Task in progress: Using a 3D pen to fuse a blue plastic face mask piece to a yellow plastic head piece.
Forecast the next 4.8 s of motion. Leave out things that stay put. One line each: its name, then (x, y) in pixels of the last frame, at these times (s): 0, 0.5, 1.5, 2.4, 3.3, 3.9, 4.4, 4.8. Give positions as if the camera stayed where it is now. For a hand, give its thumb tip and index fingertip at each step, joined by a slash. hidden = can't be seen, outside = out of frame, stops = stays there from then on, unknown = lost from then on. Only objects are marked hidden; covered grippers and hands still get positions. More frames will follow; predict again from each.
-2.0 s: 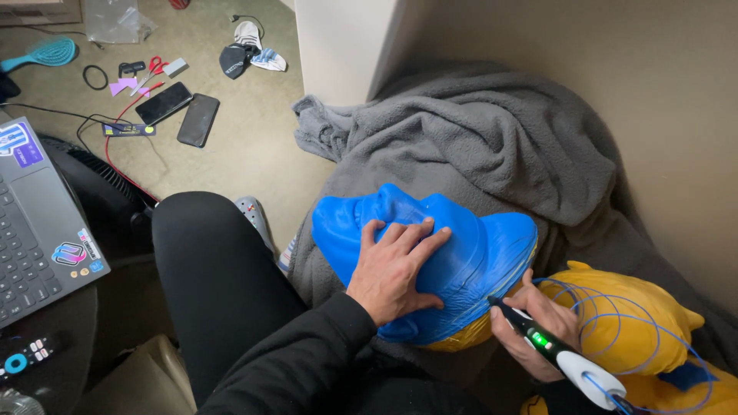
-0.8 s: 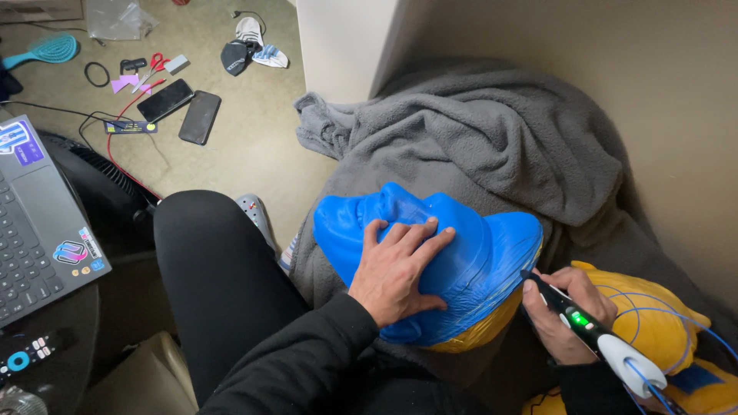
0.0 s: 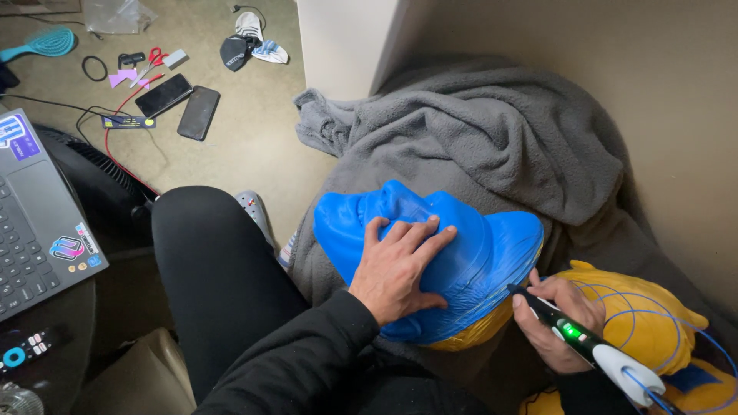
black and white 3D pen: (585, 342) (592, 336) (589, 339) (632, 289) (637, 298) (637, 279) (639, 274) (631, 265)
right hand: (516, 299)/(537, 293) (522, 291)/(544, 288) (520, 293)/(539, 291) (565, 251)/(579, 253) (564, 260)/(579, 262) (570, 243)/(583, 244) (573, 242)/(585, 242) (569, 241)/(574, 246)

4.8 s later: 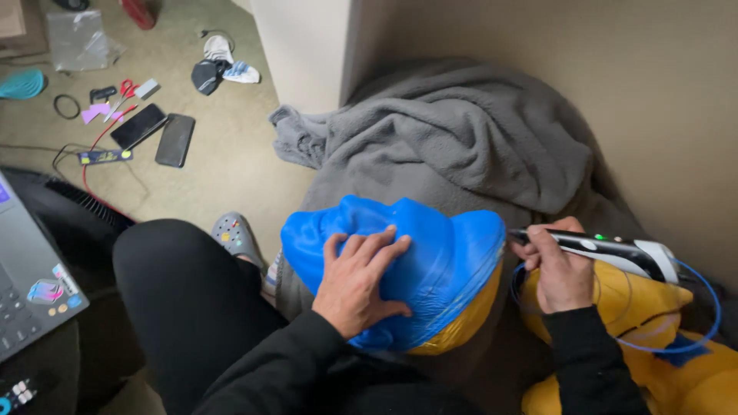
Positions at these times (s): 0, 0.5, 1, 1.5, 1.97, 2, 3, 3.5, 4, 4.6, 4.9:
black and white 3D pen: (597, 250) (576, 258) (578, 264) (579, 267) (579, 276) (579, 276) (573, 296) (560, 313) (564, 318) (550, 335) (560, 325)
left hand: (406, 314)/(407, 240) (389, 319)/(387, 246) (389, 319)/(388, 244) (391, 317)/(389, 243) (392, 317)/(389, 242) (391, 317)/(389, 242) (397, 318)/(394, 242) (400, 316)/(397, 242) (403, 317)/(400, 242) stops
right hand: (537, 232)/(542, 237) (520, 238)/(526, 242) (522, 242)/(529, 249) (519, 248)/(526, 252) (515, 256)/(526, 260) (514, 258)/(525, 261) (506, 263)/(524, 263) (494, 279)/(512, 282) (494, 278)/(512, 278) (485, 297)/(500, 290) (496, 285)/(514, 282)

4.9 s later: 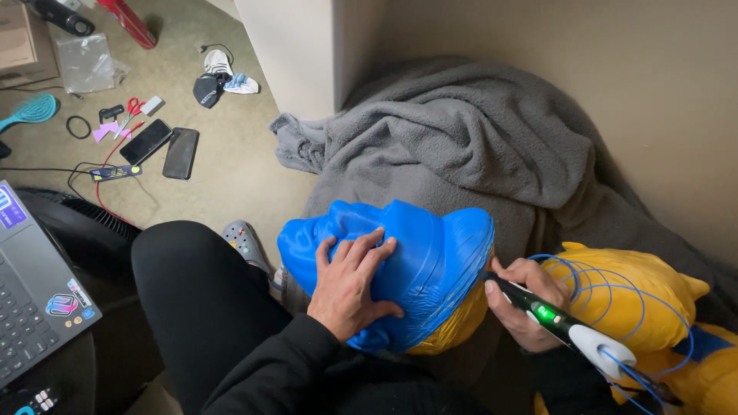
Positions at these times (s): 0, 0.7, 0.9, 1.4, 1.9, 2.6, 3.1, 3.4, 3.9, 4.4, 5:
blue and yellow plastic head: (395, 277) (395, 276) (395, 276) (394, 274) (392, 274) (394, 272) (394, 273) (395, 273) (398, 275) (398, 272) (383, 254)
black and white 3D pen: (555, 319) (531, 344) (523, 347) (525, 340) (517, 341) (525, 340) (519, 346) (512, 348) (532, 340) (563, 286) (488, 277)
left hand: (400, 317)/(392, 242) (401, 316)/(395, 240) (400, 315)/(396, 239) (401, 316)/(398, 239) (402, 315)/(398, 238) (404, 314)/(400, 237) (404, 314)/(402, 238) (404, 315)/(402, 237) (408, 316)/(406, 239) (362, 246)/(365, 211) (333, 225)/(315, 213)
right hand: (489, 281)/(506, 277) (470, 307)/(485, 302) (465, 311)/(479, 309) (467, 298)/(483, 291) (461, 304)/(479, 297) (466, 301)/(482, 296) (462, 308)/(476, 302) (457, 310)/(473, 308) (472, 297)/(490, 292) (516, 289)/(521, 287) (473, 277)/(461, 275)

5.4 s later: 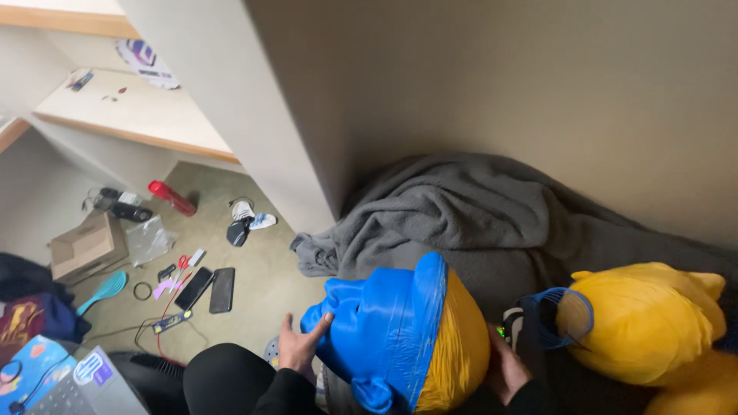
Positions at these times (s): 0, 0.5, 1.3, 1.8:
blue and yellow plastic head: (399, 337) (417, 328) (418, 317) (411, 318)
left hand: (327, 317)/(290, 314) (289, 326)/(299, 278) (336, 307)/(305, 265) (355, 315)/(316, 285)
right hand: (495, 328)/(475, 329) (533, 306)/(515, 308) (522, 293)/(500, 291) (486, 332)/(498, 300)

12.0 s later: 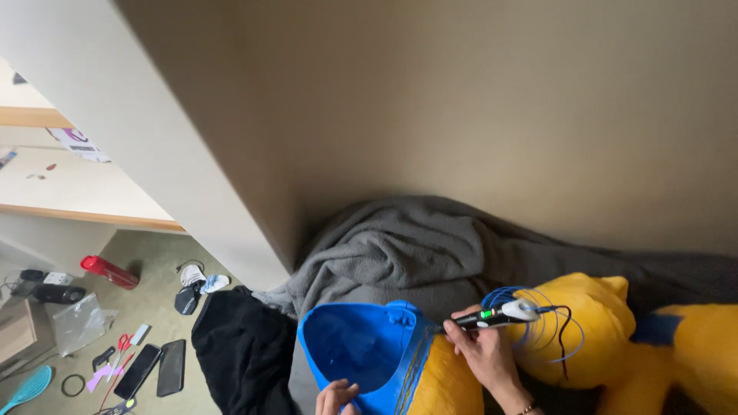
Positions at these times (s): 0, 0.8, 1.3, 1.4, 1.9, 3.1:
black and white 3D pen: (492, 317) (502, 326) (498, 341) (499, 344) (502, 349) (504, 348)
left hand: (368, 414)/(359, 400) outside/(370, 396) outside/(370, 393) outside/(370, 392) (397, 413)/(375, 387) (399, 412)/(380, 384)
right hand: (449, 326)/(455, 323) (454, 331)/(461, 327) (449, 343)/(458, 337) stops

